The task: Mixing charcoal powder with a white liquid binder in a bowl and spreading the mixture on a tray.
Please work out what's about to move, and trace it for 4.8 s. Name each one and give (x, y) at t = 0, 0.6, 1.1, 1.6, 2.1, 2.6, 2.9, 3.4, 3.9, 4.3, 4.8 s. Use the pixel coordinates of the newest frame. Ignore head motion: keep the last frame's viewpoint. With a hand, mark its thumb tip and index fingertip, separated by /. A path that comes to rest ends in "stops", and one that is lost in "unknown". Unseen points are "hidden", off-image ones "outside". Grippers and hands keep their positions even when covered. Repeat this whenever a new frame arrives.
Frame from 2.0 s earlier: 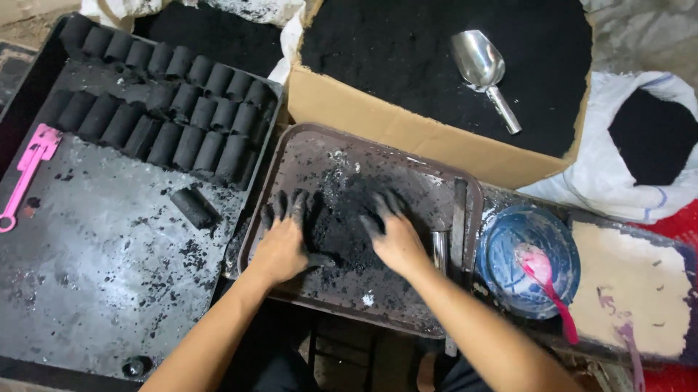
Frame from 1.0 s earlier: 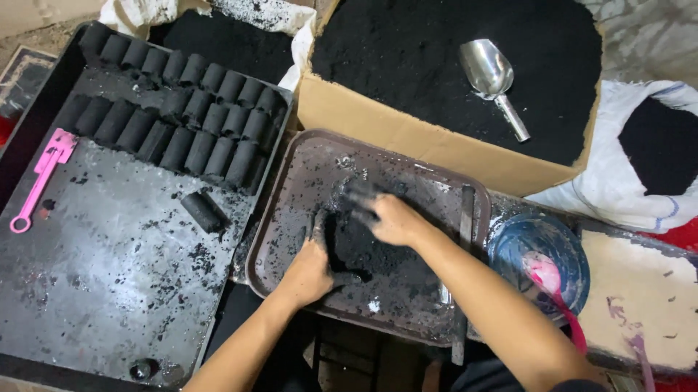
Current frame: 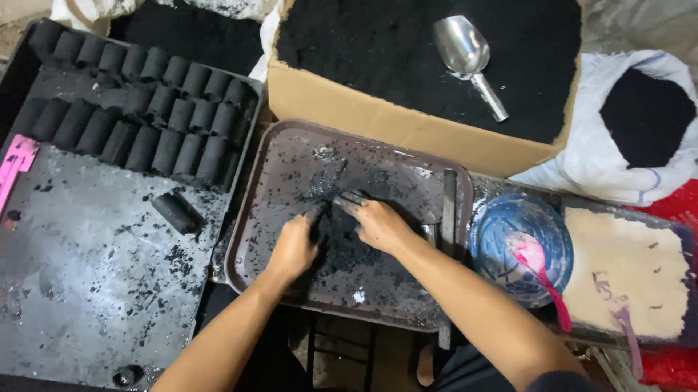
damp black charcoal mixture: (339, 231) (336, 230) (338, 203) (336, 216) (333, 219) (334, 223) (332, 210) (341, 213) (337, 225) (339, 217) (333, 221)
left hand: (318, 240)/(319, 220) (316, 250)/(332, 202) (312, 221)/(323, 202) (306, 265)/(310, 243) (316, 235)/(316, 217) (312, 259)/(322, 220) (305, 226)/(314, 212) (315, 263)/(311, 232) (309, 265)/(313, 229) (313, 257)/(317, 199) (318, 262)/(321, 209)
right hand: (365, 228)/(352, 214) (353, 235)/(343, 211) (361, 210)/(354, 195) (348, 230)/(358, 203) (355, 226)/(347, 211) (351, 250)/(339, 218) (356, 224)/(345, 201) (369, 199)/(365, 187) (354, 230)/(345, 223) (371, 217)/(368, 208) (345, 244)/(331, 205)

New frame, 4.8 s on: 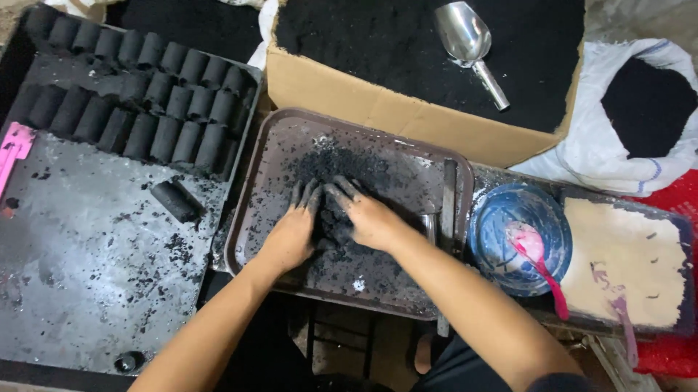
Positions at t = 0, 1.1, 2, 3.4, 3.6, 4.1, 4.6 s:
damp black charcoal mixture: (334, 207) (334, 205) (333, 208) (332, 214) (333, 206) (335, 183) (347, 207)
left hand: (319, 247)/(321, 195) (315, 217)/(328, 195) (307, 225)/(317, 206) (299, 230)/(309, 206) (311, 220)/(322, 190) (303, 198)/(316, 172) (353, 220)/(362, 186)
right hand: (345, 230)/(332, 191) (355, 200)/(349, 199) (367, 231)/(361, 223) (339, 243)/(333, 187) (352, 217)/(333, 183) (358, 196)/(357, 175) (347, 200)/(346, 180)

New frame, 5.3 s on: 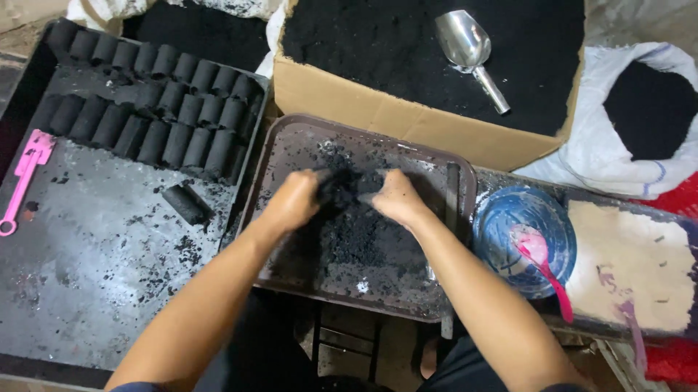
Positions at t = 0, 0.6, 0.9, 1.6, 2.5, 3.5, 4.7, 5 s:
damp black charcoal mixture: (346, 198) (335, 191) (338, 199) (338, 209) (334, 220) (342, 200) (332, 210) (330, 208)
left hand: (317, 212)/(317, 195) (327, 195)/(337, 179) (313, 204)/(313, 193) (293, 244)/(309, 212) (303, 247)/(305, 221) (342, 213)/(343, 191) (285, 215)/(296, 196) (295, 222)/(308, 197)
right hand: (380, 205)/(374, 196) (366, 208)/(361, 172) (355, 211)/(346, 206) (358, 219)/(372, 196) (343, 249)/(324, 196) (369, 198)/(381, 183) (333, 192)/(339, 178) (349, 191)/(344, 176)

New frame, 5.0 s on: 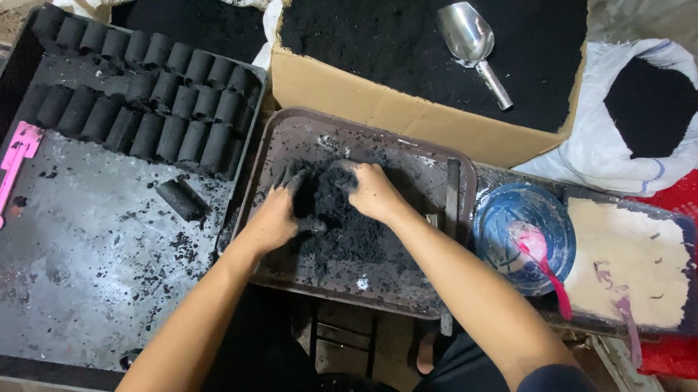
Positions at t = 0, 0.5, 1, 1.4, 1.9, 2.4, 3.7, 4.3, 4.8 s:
damp black charcoal mixture: (332, 207) (325, 203) (324, 223) (324, 208) (331, 216) (330, 197) (330, 201) (338, 222) (335, 227)
left hand: (296, 221)/(309, 196) (290, 236)/(306, 206) (295, 239)/(313, 207) (305, 227)/(311, 197) (311, 243)/(323, 206) (343, 250)/(317, 197) (338, 209)/(306, 175) (312, 254)/(307, 220) (309, 243)/(312, 208)
right hand: (350, 190)/(344, 174) (328, 229)/(335, 169) (334, 255)/(319, 197) (346, 205)/(321, 179) (337, 232)/(335, 186) (335, 174)/(353, 165) (329, 173)/(323, 175) (321, 196)/(318, 196) (350, 225)/(324, 199)

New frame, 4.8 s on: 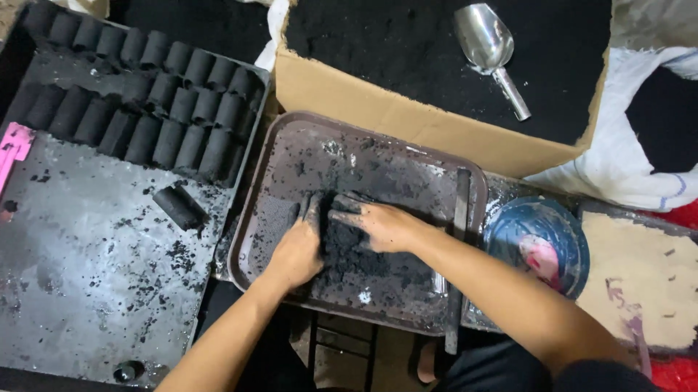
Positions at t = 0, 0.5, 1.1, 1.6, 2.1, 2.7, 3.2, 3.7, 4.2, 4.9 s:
damp black charcoal mixture: (344, 240) (340, 211) (336, 235) (333, 218) (324, 227) (325, 231) (322, 230) (327, 237) (328, 225) (336, 215)
left hand: (316, 255)/(320, 217) (307, 232)/(310, 202) (315, 263)/(303, 201) (317, 259)/(308, 204) (305, 260)/(311, 215) (289, 269)/(300, 216) (292, 269)/(304, 217) (288, 264)/(298, 223) (290, 264)/(303, 235) (314, 254)/(333, 197)
right hand: (360, 239)/(333, 210) (356, 193)/(351, 174) (348, 244)/(334, 214) (320, 218)/(346, 170) (329, 198)/(331, 174) (321, 241)/(325, 189) (346, 210)/(344, 201) (356, 259)/(336, 216) (341, 216)/(329, 176) (343, 206)/(370, 175)

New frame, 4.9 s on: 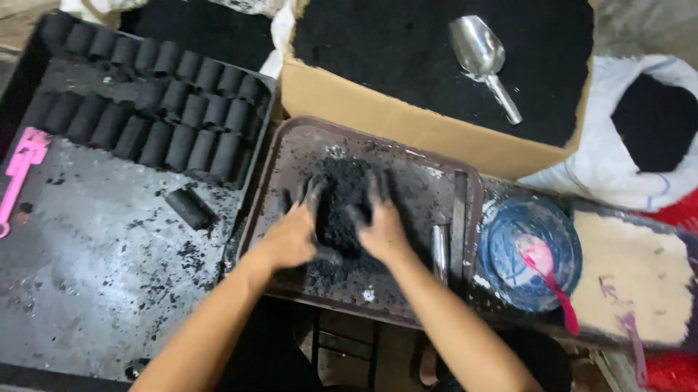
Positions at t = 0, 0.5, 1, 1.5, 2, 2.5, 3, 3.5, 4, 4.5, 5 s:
left hand: (322, 250)/(338, 197) (316, 263)/(309, 211) (311, 226)/(322, 205) (328, 233)/(339, 194) (331, 248)/(339, 214) (318, 280)/(315, 254) (291, 285)/(290, 251) (311, 280)/(309, 248) (309, 278)/(299, 243) (297, 271)/(293, 250) (317, 238)/(325, 201)
right hand: (347, 205)/(371, 175) (323, 246)/(323, 191) (363, 229)/(355, 210) (344, 229)/(341, 201) (339, 215)/(359, 191) (335, 187)/(326, 173) (395, 274)/(386, 252) (379, 289)/(362, 245) (382, 280)/(375, 241) (348, 251)/(358, 206) (356, 224)/(343, 196)

